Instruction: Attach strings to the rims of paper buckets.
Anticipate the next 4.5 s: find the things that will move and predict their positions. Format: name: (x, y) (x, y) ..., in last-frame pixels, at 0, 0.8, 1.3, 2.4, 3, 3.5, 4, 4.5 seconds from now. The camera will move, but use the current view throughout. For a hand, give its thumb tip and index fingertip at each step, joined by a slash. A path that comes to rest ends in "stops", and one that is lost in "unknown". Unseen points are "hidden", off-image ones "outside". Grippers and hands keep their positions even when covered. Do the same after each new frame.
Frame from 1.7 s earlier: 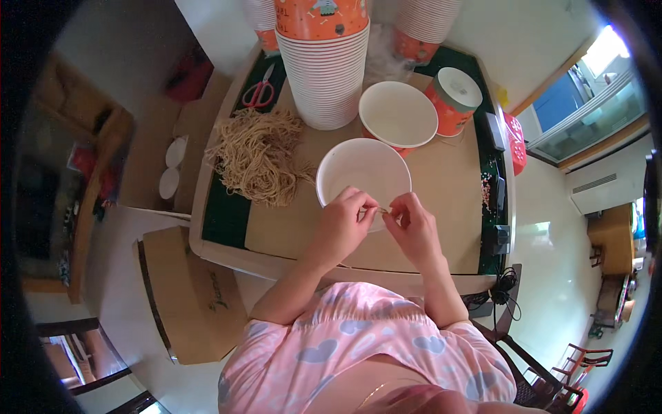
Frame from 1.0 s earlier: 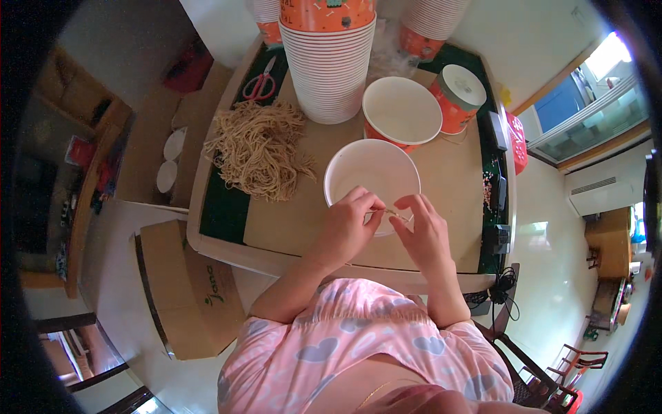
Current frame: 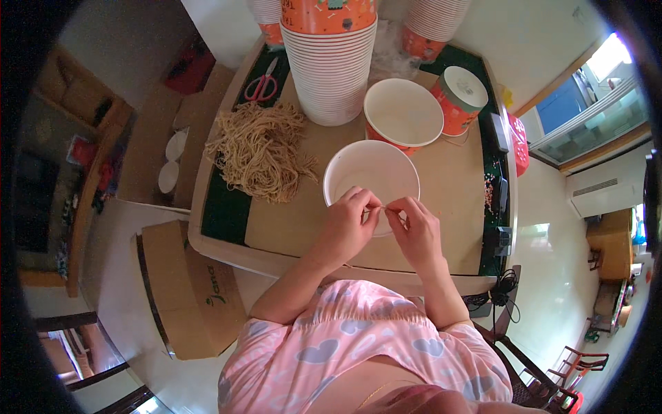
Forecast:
orange paper bucket with white interior: (371, 183) (371, 183) (371, 183) (372, 185) (363, 202) (374, 220) (374, 195) (374, 195)
piece of tan twine: (383, 208) (382, 206) (382, 204) (415, 220) (374, 219) (349, 183) (372, 187) (361, 206)
left hand: (377, 209)/(375, 205) (378, 206)/(374, 203) (377, 204)/(372, 202) (417, 226)/(409, 228) (380, 180)/(381, 188) (310, 183)/(314, 192) (335, 206)/(346, 181) (368, 269)/(390, 242)
right hand: (390, 212)/(393, 209) (386, 213)/(388, 206) (387, 212)/(389, 209) (401, 223)/(404, 219) (394, 232)/(396, 220) (395, 176)/(393, 166) (361, 257)/(357, 246) (377, 261)/(376, 251)

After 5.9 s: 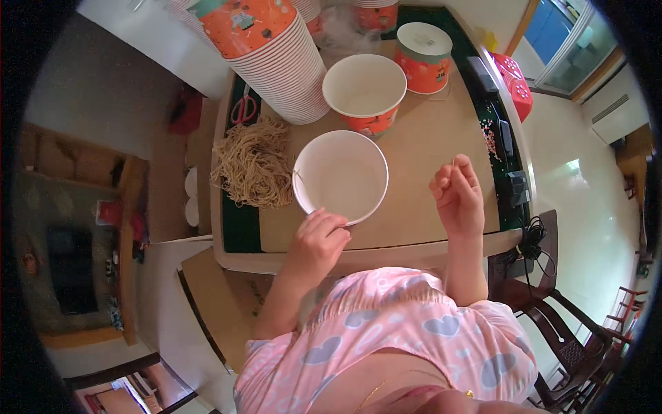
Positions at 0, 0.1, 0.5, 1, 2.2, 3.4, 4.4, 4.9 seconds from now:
orange paper bucket with white interior: (340, 178) (340, 177) (330, 175) (329, 174) (331, 180) (318, 180) (318, 181) (327, 185)
piece of tan twine: (364, 226) (369, 224) (376, 215) (368, 180) (372, 197) (367, 178) (362, 187) (347, 200)
left hand: (348, 240)/(346, 233) (354, 238)/(352, 227) (355, 193)/(350, 187) (351, 196)/(350, 176) (365, 198)/(365, 196) (363, 196)/(360, 194) (358, 197)/(353, 194) (331, 232)/(325, 227)
right hand: (457, 172)/(456, 162) (448, 182)/(445, 167) (447, 195)/(445, 194) (376, 186)/(375, 185) (377, 201)/(378, 198) (373, 169)/(375, 170) (379, 177)/(386, 177) (365, 190)/(370, 185)

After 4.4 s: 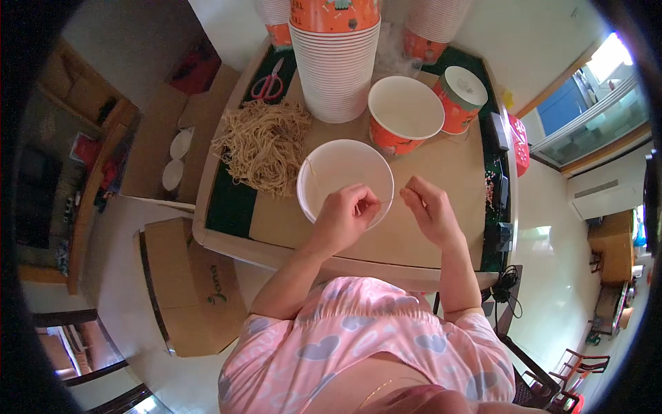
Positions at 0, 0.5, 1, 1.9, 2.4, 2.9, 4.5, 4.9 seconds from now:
orange paper bucket with white interior: (345, 182) (352, 190) (357, 199) (359, 200) (359, 201) (360, 202) (365, 190) (352, 191)
piece of tan twine: (384, 201) (366, 208) (387, 217) (388, 226) (388, 231) (389, 226) (391, 221) (394, 213)
left hand: (378, 209)/(373, 204) (341, 236)/(337, 229) (383, 229)/(387, 206) (387, 221)/(383, 219) (384, 236)/(382, 225) (385, 239)/(382, 229) (390, 226)/(386, 220) (389, 215)/(390, 220)
right hand: (403, 196)/(408, 198) (385, 205)/(390, 201) (395, 215)/(397, 214) (397, 219)/(397, 213) (401, 214)/(400, 212) (399, 215)/(398, 212) (396, 218)/(399, 215) (395, 219)/(398, 217)

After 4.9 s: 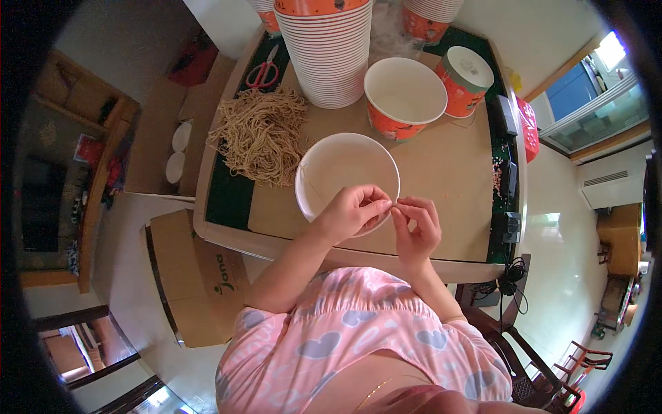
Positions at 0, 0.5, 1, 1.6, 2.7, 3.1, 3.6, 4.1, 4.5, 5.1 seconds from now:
orange paper bucket with white interior: (348, 181) (348, 181) (348, 181) (346, 180) (348, 181) (346, 180) (345, 180) (340, 202) stops
piece of tan twine: (393, 204) (386, 200) (386, 201) (379, 200) (372, 198) (374, 196) (372, 196) (371, 197) (368, 196) (389, 197)
left hand: (387, 206)/(389, 211) (382, 203)/(385, 201) (378, 206)/(378, 203) (369, 200)/(367, 195) (363, 200)/(359, 196) (369, 199)/(369, 191) (368, 193)/(364, 191) (366, 196)/(362, 193) (361, 192)/(356, 191) (382, 202)/(375, 203)
right hand: (394, 210)/(397, 208) (392, 211)/(389, 199) (390, 203)/(393, 201) (382, 210)/(390, 197) (379, 205)/(383, 200) (378, 207)/(379, 198) (373, 206)/(379, 197) (375, 203)/(377, 200) (376, 204)/(377, 203) (393, 203)/(392, 197)

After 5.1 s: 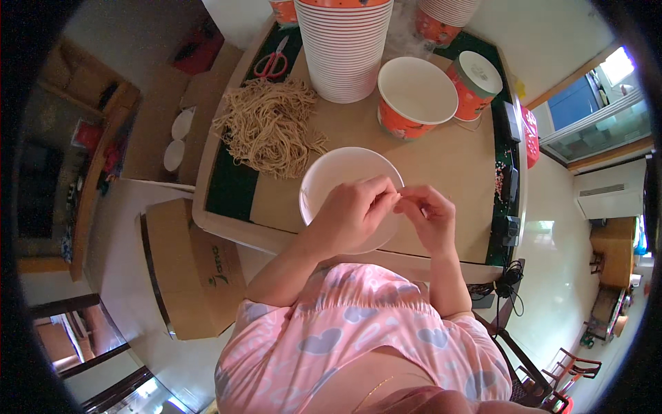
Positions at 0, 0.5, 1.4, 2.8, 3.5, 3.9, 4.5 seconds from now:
orange paper bucket with white interior: (352, 197) (352, 194) (358, 210) (367, 217) (392, 241) (540, 104) (475, 75)
piece of tan twine: (399, 195) (409, 201) (403, 174) (414, 196) (381, 187) hidden hidden
left hand: (394, 199)/(387, 199) (406, 195)/(402, 205) (384, 146)/(388, 157) (328, 192)/(329, 188) (362, 181)/(360, 185) (371, 180)/(369, 181) (324, 187)/(324, 187)
right hand: (402, 201)/(401, 195) (408, 204)/(414, 204) (409, 208)/(414, 187) (393, 193)/(387, 187) (423, 216)/(411, 195) (560, 67)/(566, 60) (476, 56)/(480, 50)

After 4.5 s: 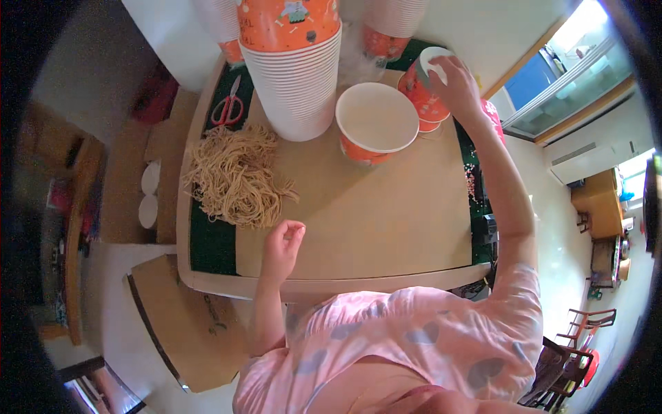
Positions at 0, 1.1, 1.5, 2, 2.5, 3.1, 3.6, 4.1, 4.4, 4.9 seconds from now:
orange paper bucket with white interior: (376, 122) (376, 122) (374, 126) (370, 152) (370, 152) (370, 152) (370, 150) (381, 153) stops
piece of tan twine: hidden hidden hidden (322, 230) (330, 223) (389, 216) (394, 212) (389, 210) stops
left hand: (302, 230)/(301, 229) (287, 172)/(285, 169) (290, 186)/(290, 181) (372, 270)/(372, 262) (357, 244)/(357, 219) (327, 203)/(330, 188) (383, 184)/(386, 178) (384, 202)/(394, 187) (387, 216)/(388, 211) (391, 201)/(386, 202)
right hand: (429, 69)/(432, 61) (399, 194)/(396, 184) (381, 160)/(377, 145) (371, 272)/(371, 235) (365, 240)/(367, 237) (446, 208)/(446, 211) (392, 191)/(392, 191) (390, 203)/(387, 203) (389, 213)/(389, 215) (389, 207)/(393, 207)

